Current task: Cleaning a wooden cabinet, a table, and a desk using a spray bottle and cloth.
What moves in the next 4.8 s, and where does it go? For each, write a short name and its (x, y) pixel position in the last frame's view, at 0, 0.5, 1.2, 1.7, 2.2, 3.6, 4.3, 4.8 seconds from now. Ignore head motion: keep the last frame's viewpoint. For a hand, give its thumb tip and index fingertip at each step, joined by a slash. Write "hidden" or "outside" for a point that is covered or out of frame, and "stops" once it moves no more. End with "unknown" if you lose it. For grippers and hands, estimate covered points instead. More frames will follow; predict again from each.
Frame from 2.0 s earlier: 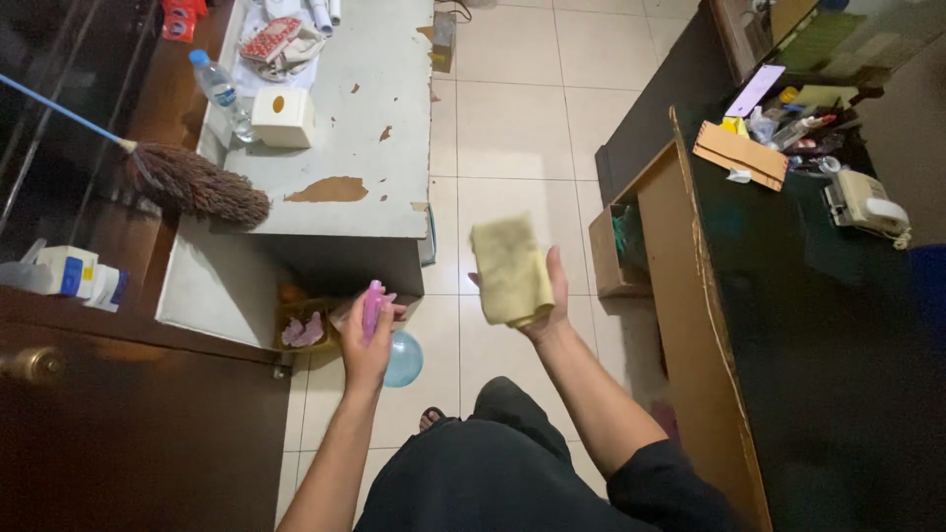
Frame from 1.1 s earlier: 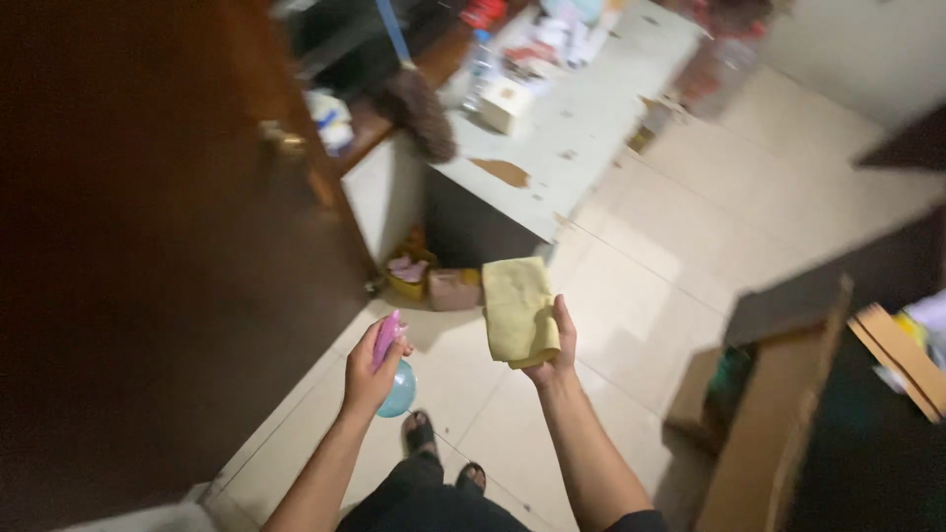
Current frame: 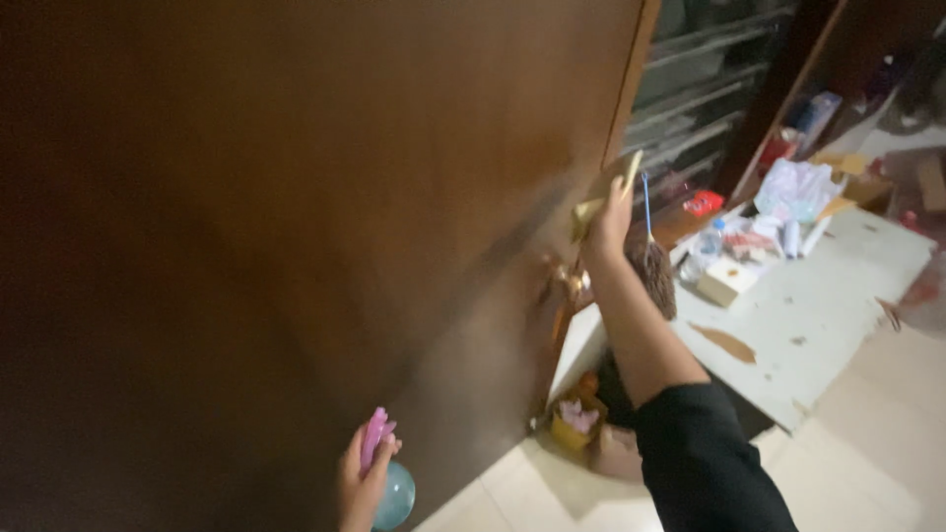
blue spray bottle with pink trigger: (386, 471) (385, 418) (327, 427) (318, 438) (340, 413) (301, 441) (314, 428) (323, 424)
yellow cleaning cloth: (606, 197) (611, 91) outside (75, 185) (609, 134) (2, 267) (493, 134) (508, 139)
left hand: (386, 439)/(376, 422) (388, 391)/(382, 369) (319, 396)/(319, 379) (314, 405)/(307, 378) (341, 385)/(341, 363) (294, 414)/(290, 388) (313, 393)/(314, 370) (323, 392)/(320, 370)
right hand: (617, 185)/(620, 180) (588, 96)/(619, 81) (38, 387)/outside (165, 201)/(95, 185) (611, 112)/(613, 98) (63, 307)/outside (487, 163)/(486, 128) (483, 172)/(509, 134)

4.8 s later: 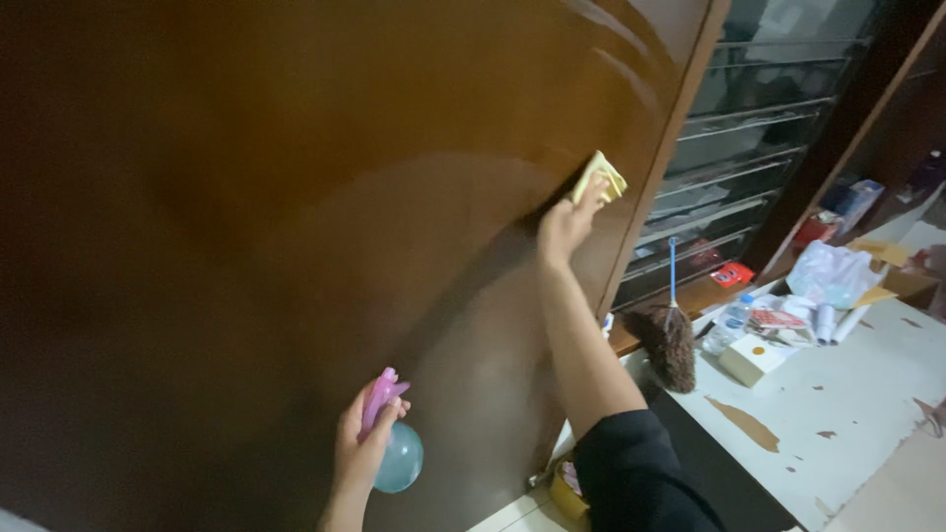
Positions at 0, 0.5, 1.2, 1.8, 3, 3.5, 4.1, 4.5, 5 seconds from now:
blue spray bottle with pink trigger: (390, 433) (363, 450) (400, 456) (402, 454) (387, 448) (409, 451) (407, 457) (371, 465) (362, 485)
yellow cleaning cloth: (597, 180) (287, 205) (485, 188) (575, 251) (290, 284) (571, 218) (549, 247) (373, 236) (251, 359)
left hand: (395, 400)/(392, 379) (359, 418)/(352, 396) (403, 421)/(401, 402) (410, 422)/(408, 403) (394, 417)/(390, 390) (420, 420)/(420, 401) (415, 426)/(414, 409) (375, 431)/(374, 408) (367, 449)/(368, 427)
right hand: (568, 209)/(598, 176) (280, 247)/(269, 194) (498, 214)/(491, 187) (555, 271)/(573, 240) (324, 320)/(282, 304) (560, 247)/(545, 231) (521, 277)/(547, 239) (362, 262)/(350, 224) (285, 396)/(258, 389)

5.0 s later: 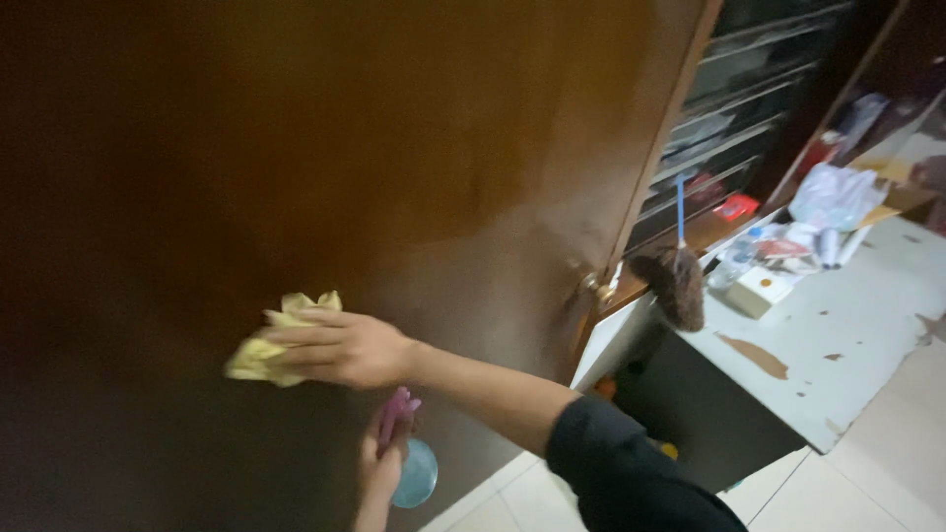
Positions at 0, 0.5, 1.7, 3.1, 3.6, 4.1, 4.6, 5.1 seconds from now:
blue spray bottle with pink trigger: (406, 451) (443, 417) (434, 356) (526, 435) (763, 522) outside (891, 451) outside
yellow cleaning cloth: (281, 340) (592, 218) hidden (681, 345) outside outside outside outside
left hand: (406, 415)/(404, 394) (450, 383)/(448, 368) (430, 328)/(421, 309) (540, 404)/(537, 381) (795, 493)/(783, 457) outside (934, 436)/(925, 418) outside
right hand: (322, 375)/(293, 370) (602, 234)/(591, 219) unknown

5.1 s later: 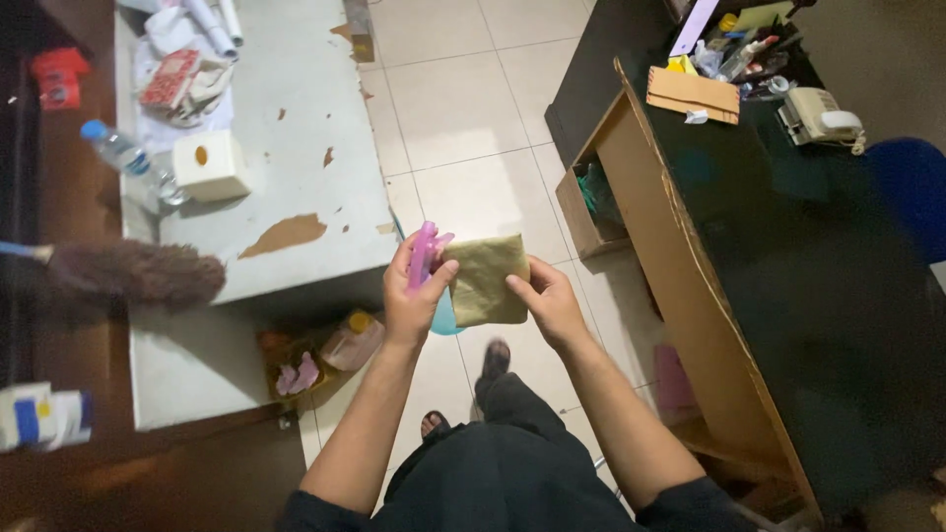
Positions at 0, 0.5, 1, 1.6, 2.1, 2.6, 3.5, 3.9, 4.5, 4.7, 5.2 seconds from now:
blue spray bottle with pink trigger: (435, 284) (467, 127) (455, 16) outside outside outside outside outside (727, 42) (745, 51) (769, 52)
yellow cleaning cloth: (486, 279) (510, 134) (485, 11) outside outside outside outside (654, 20) (638, 80) (657, 100) (667, 96)
left hand: (454, 263)/(436, 227) (486, 112)/(465, 82) outside outside outside outside outside (706, 6)/(712, 26) (722, 52)/(728, 69) (742, 62)/(748, 79) (760, 58)/(761, 79)
right hand: (509, 278)/(500, 258) (527, 142)/(520, 132) (503, 1)/outside outside outside outside outside (647, 8)/(639, 33) (636, 74)/(631, 95) (658, 96)/(651, 118) (667, 94)/(659, 111)

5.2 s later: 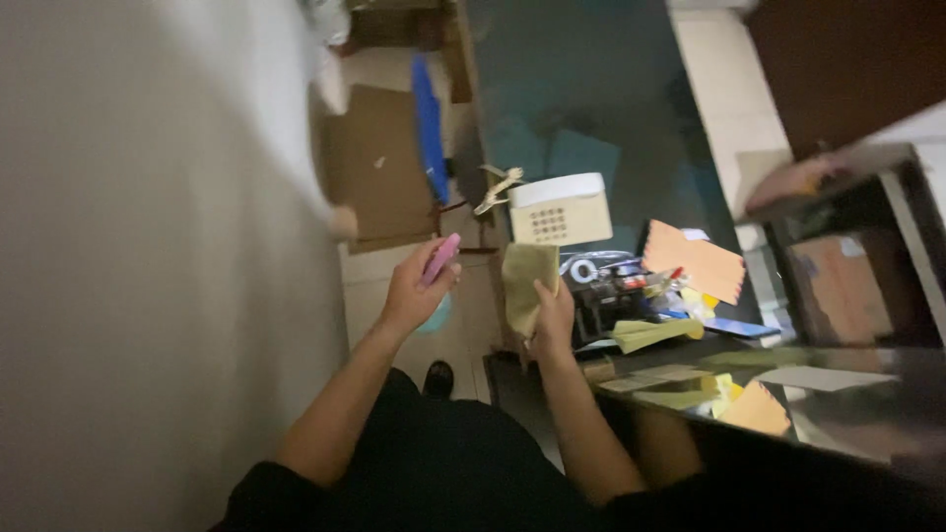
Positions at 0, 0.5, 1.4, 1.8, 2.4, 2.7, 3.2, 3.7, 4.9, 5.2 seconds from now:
blue spray bottle with pink trigger: (435, 287) (482, 280) (511, 267) (548, 245) (550, 239) (550, 237) (539, 256) (531, 256) (594, 278) (606, 281)
yellow cleaning cloth: (529, 287) (555, 334) (555, 356) (588, 316) (607, 284) (607, 268) (602, 248) (577, 214) (699, 354) (676, 351)
cream corded telephone: (560, 211) (560, 211) (560, 211) (717, 246) (714, 188) (697, 178) (669, 170) (634, 135) (680, 179) (680, 179)
left hand: (457, 267)/(454, 240) (508, 268)/(514, 246) (535, 262)/(546, 244) (571, 230)/(577, 208) (570, 220)/(572, 199) (569, 225)/(570, 204) (556, 240)/(556, 220) (546, 244)/(546, 223) (618, 259)/(619, 253) (623, 272)/(640, 253)
right hand: (538, 279)/(539, 266) (565, 332)/(566, 319) (577, 355)/(575, 347) (609, 314)/(605, 308) (630, 277)/(627, 270) (626, 264)/(622, 260) (619, 239)/(614, 234) (587, 201)/(585, 190) (721, 354)/(718, 343) (701, 346)/(697, 337)

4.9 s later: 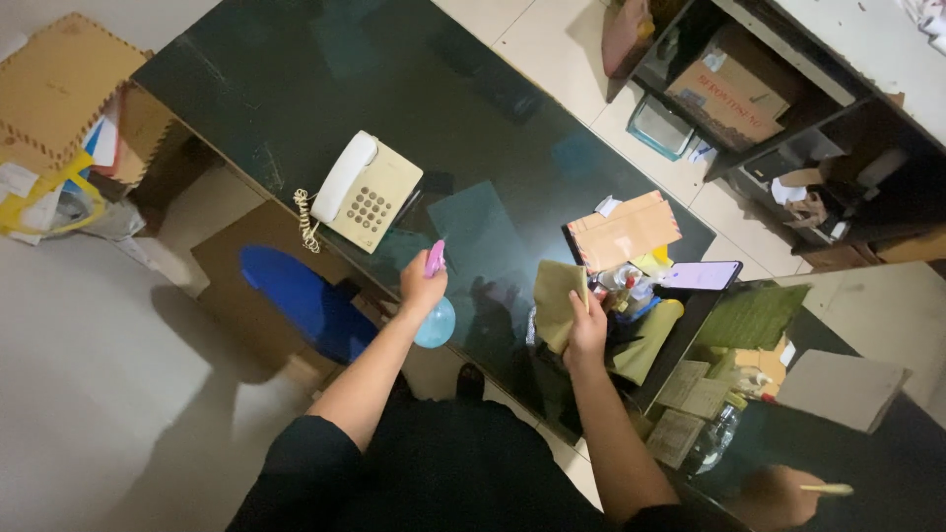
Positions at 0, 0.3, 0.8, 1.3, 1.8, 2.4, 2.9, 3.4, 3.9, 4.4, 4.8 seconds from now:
blue spray bottle with pink trigger: (433, 299) (431, 308) (401, 331) (402, 314) (396, 303) (410, 294) (400, 318) (404, 300) (388, 324) (394, 325) (401, 321)
yellow cleaning cloth: (559, 303) (547, 304) (527, 257) (510, 299) (615, 140) (477, 315) (618, 134) (471, 311) (640, 94) (494, 235) (528, 241)
left hand: (441, 266)/(439, 260) (440, 288)/(443, 261) (412, 313)/(409, 282) (411, 297)/(410, 266) (404, 285)/(400, 254) (414, 278)/(410, 247) (406, 298)/(401, 267) (409, 282)/(400, 255) (388, 306)/(380, 276) (395, 306)/(385, 275) (403, 302)/(397, 272)
right hand: (573, 292)/(569, 280) (562, 288)/(558, 276) (508, 269)/(501, 248) (523, 292)/(521, 283) (610, 158)/(617, 139) (486, 325)/(474, 312) (599, 135)/(607, 115) (477, 332)/(457, 320) (630, 103)/(635, 86) (493, 264)/(476, 246) (539, 238)/(542, 234)

